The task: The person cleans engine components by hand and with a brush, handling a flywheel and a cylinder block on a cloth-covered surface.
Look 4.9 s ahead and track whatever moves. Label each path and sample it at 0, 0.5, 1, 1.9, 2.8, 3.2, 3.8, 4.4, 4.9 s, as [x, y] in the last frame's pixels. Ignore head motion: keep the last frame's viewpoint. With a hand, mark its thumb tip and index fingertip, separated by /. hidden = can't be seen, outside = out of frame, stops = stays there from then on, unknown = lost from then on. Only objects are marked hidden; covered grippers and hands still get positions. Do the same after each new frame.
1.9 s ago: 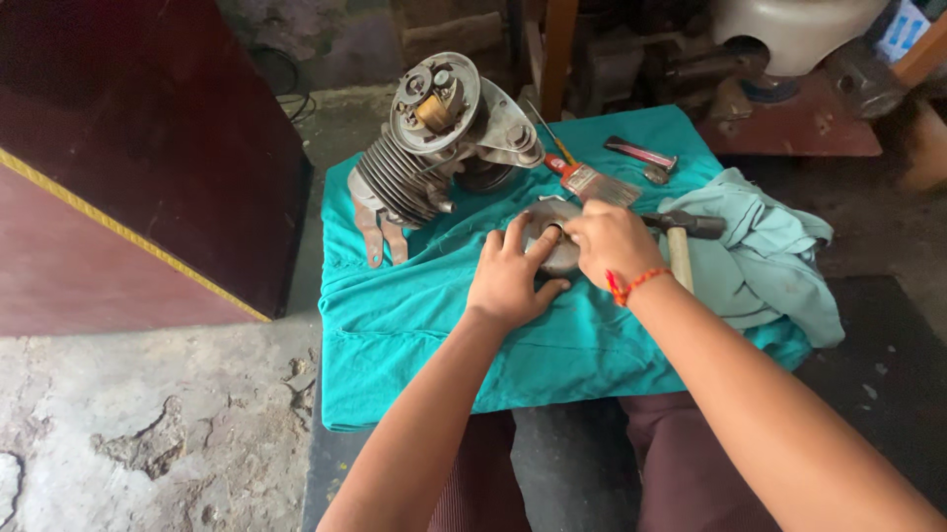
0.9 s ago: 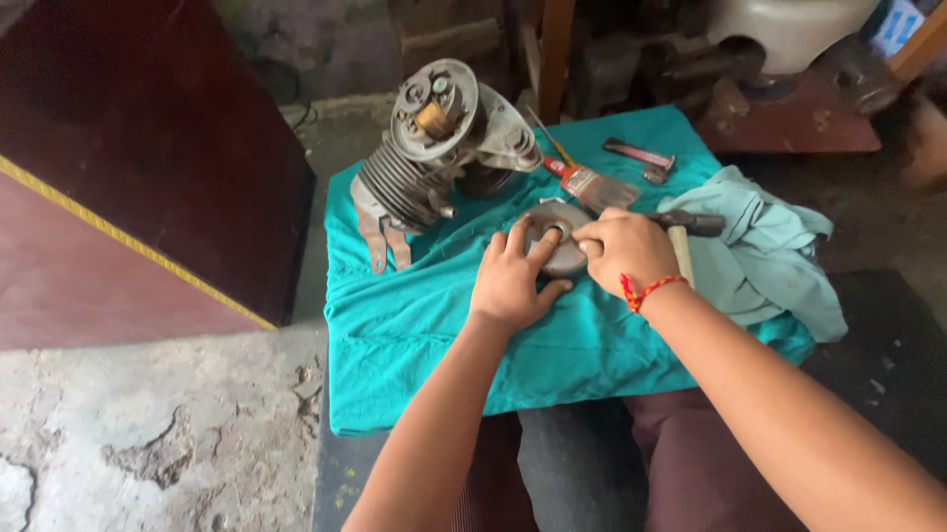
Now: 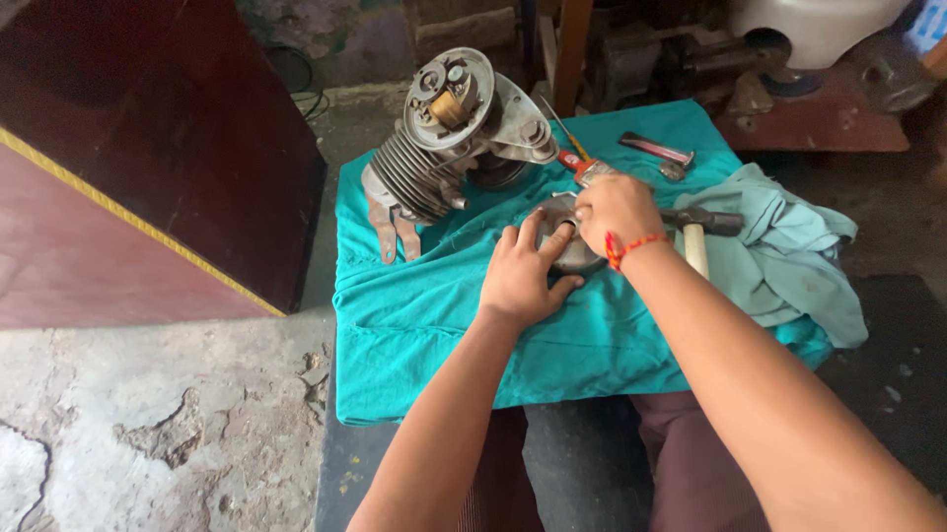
right hand: [580, 209]/[578, 207] [580, 215]/[582, 215] [575, 212]/[571, 210] [591, 236]/[592, 234] [592, 236]/[592, 233] [591, 237]/[593, 237] [589, 241]/[592, 243] [586, 230]/[590, 230] [585, 237]/[588, 238]

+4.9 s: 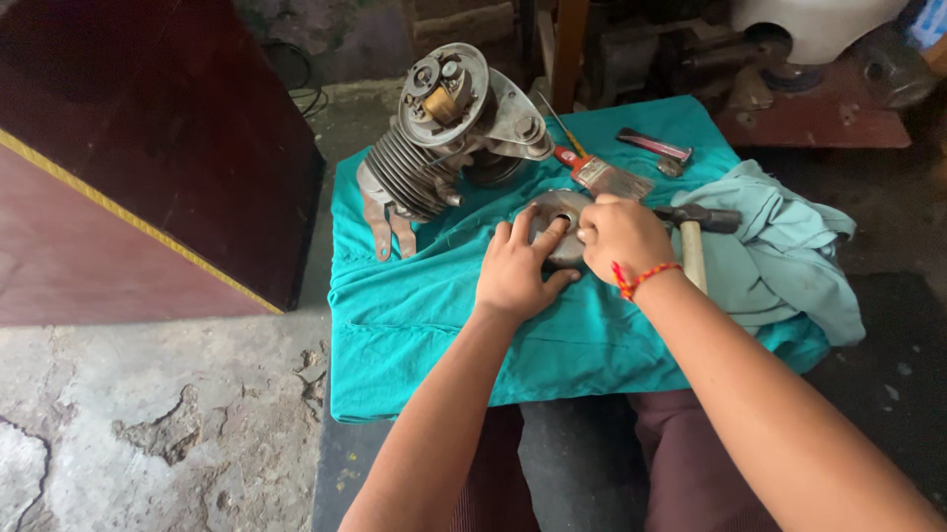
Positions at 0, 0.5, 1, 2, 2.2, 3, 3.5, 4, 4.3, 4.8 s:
folded brown sandpaper piece: hidden hidden hidden hidden hidden [582, 217] [633, 232] [577, 232] [569, 233] [569, 223]
left hand: [577, 279]/[565, 219] [580, 277]/[568, 218] [578, 276]/[568, 217] [578, 278]/[568, 219] [579, 277]/[569, 218] [571, 269]/[574, 209] [558, 258]/[564, 239] [543, 250]/[555, 219] [562, 249]/[563, 220] [566, 252]/[569, 221]
right hand: [583, 233]/[586, 234] [591, 234]/[593, 237] [595, 230]/[599, 230] [577, 208]/[578, 209] [589, 226]/[593, 225] [575, 215]/[580, 214] [616, 216]/[614, 210] [601, 229]/[596, 217] [586, 233]/[584, 225] [587, 233]/[586, 228]

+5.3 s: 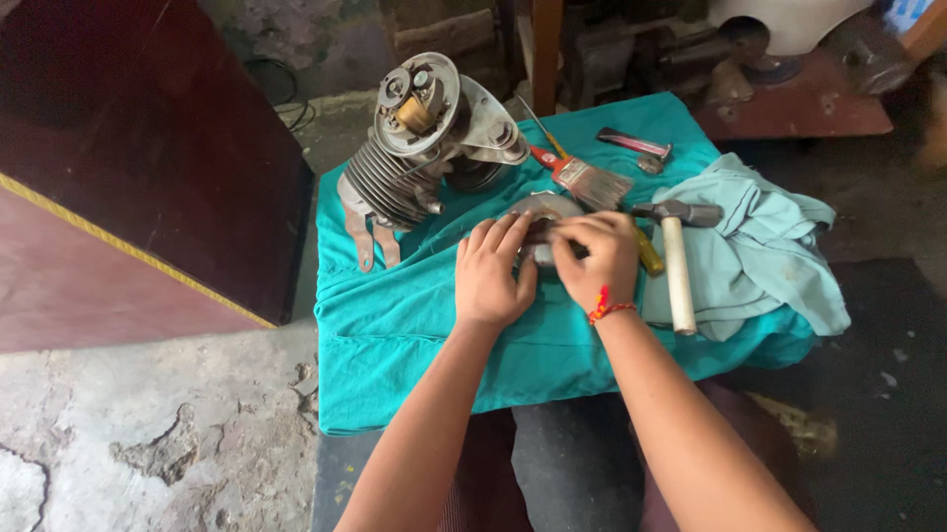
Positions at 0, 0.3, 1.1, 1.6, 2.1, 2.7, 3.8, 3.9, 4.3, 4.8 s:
folded brown sandpaper piece: [537, 233] [536, 231] [535, 225] [531, 227] [524, 228] [516, 228] [529, 248] hidden hidden hidden
left hand: [531, 262]/[527, 212] [526, 261]/[523, 209] [516, 251]/[516, 214] [517, 248]/[516, 216] [522, 253]/[524, 221] [522, 249]/[513, 247] [554, 304]/[523, 224] [554, 281]/[518, 206] [552, 315]/[524, 222] [547, 300]/[523, 212]
right hand: [555, 234]/[555, 233] [529, 256]/[527, 242] [560, 224]/[556, 226] [553, 233]/[547, 227] [531, 253]/[526, 240] [555, 236]/[549, 215] [552, 232]/[563, 197] [552, 233]/[561, 200] [552, 235]/[560, 202] [553, 235]/[555, 204]

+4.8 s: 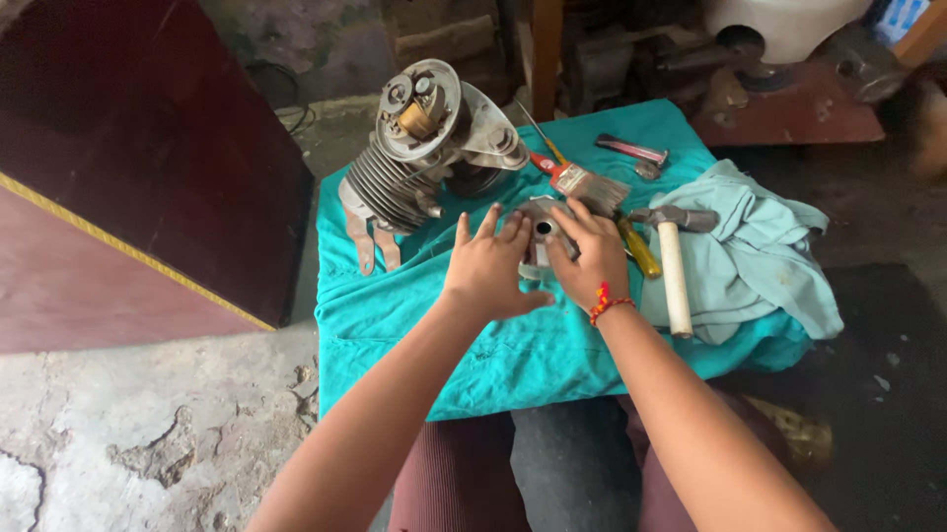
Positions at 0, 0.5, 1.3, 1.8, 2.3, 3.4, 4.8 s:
left hand: [546, 305]/[523, 218] [547, 303]/[523, 212] [554, 329]/[527, 234] [548, 319]/[525, 224] [551, 307]/[522, 219] [560, 288]/[519, 202] [560, 294]/[530, 223]

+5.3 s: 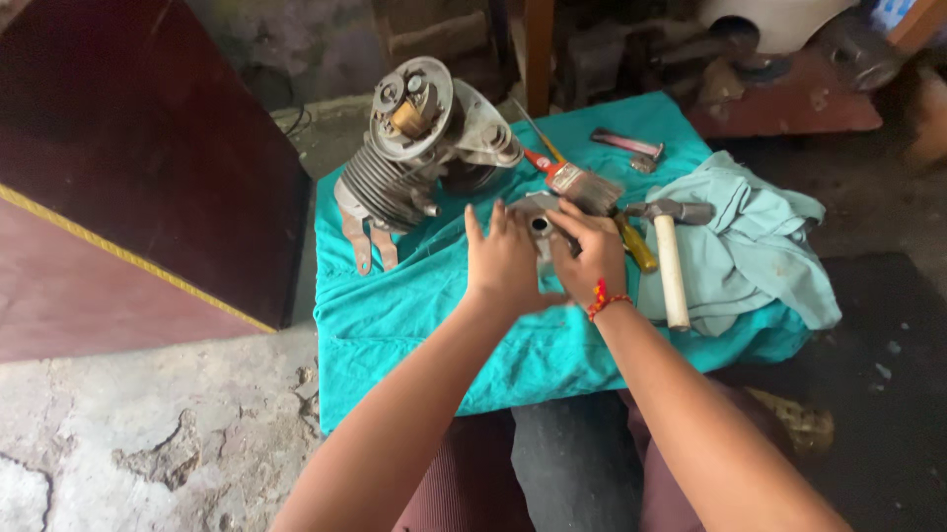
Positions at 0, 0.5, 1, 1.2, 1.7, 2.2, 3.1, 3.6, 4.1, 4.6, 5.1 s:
red-handled paintbrush: [568, 179] [568, 179] [568, 179] [568, 179] [568, 179] [555, 176] [560, 137] [522, 171] [525, 165] [517, 166] [534, 161]
folded brown sandpaper piece: hidden hidden hidden [529, 261] [473, 228] [480, 222] stops
left hand: [563, 307]/[522, 213] [567, 317]/[539, 225] [561, 337]/[526, 232] [547, 290]/[527, 233] [469, 246]/[463, 216] [472, 256]/[484, 213] [471, 261]/[480, 212] [472, 258]/[480, 209] [470, 264]/[476, 215] [473, 256]/[466, 217] [478, 254]/[470, 220]
right hand: [554, 235]/[551, 212] [557, 237]/[552, 214] [557, 238]/[552, 214] [558, 240]/[555, 218] [569, 227]/[561, 209] [566, 199]/[575, 185] [561, 159]/[569, 145] [505, 201]/[516, 197] [536, 188]/[535, 187] [515, 204]/[517, 186] [535, 167]/[549, 170]

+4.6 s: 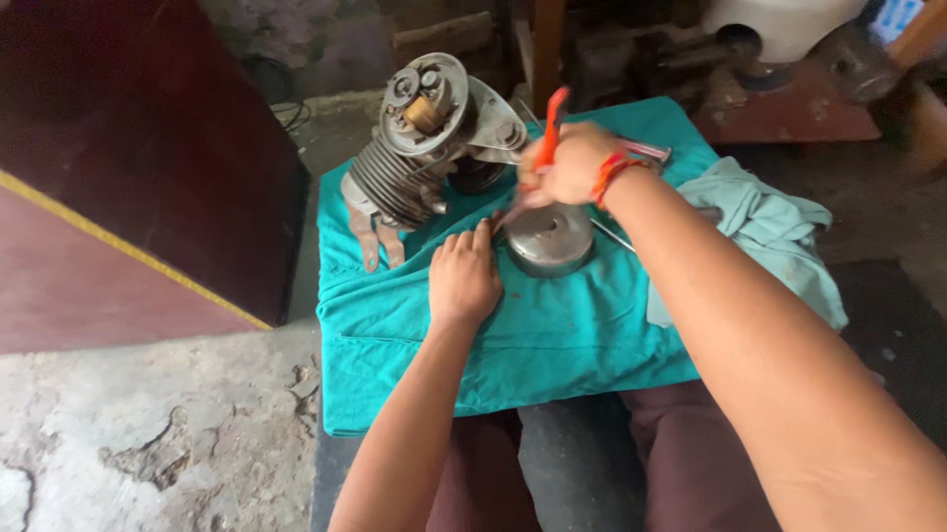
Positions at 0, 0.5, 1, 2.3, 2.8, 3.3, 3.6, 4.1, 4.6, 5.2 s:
red-handled paintbrush: [540, 166] [557, 160] [533, 185] [487, 112] [556, 169] [587, 153] [470, 27] [440, 11] [371, 63] [407, 76]
finned engine cylinder block with magneto coil: [426, 149] [426, 149] [426, 149] [417, 150] [447, 165] [466, 164] [470, 165] [467, 163] [460, 172] [463, 177]
folded brown sandpaper piece: [496, 226] [499, 228] [498, 223] [491, 225] [480, 238] stops
left hand: [489, 257]/[482, 216] [495, 255]/[487, 220] [495, 256]/[490, 216] [498, 261]/[495, 211] [450, 229]/[424, 197] [472, 208]/[431, 130] stops
right hand: [535, 204]/[537, 185] [555, 166]/[569, 170] [540, 206]/[537, 200] [479, 105]/[462, 104] [546, 179]/[534, 175] [564, 152]/[576, 123] [449, 61]/[461, 44] [442, 43]/[445, 29] [389, 87]/[391, 62] [398, 88]/[406, 68]

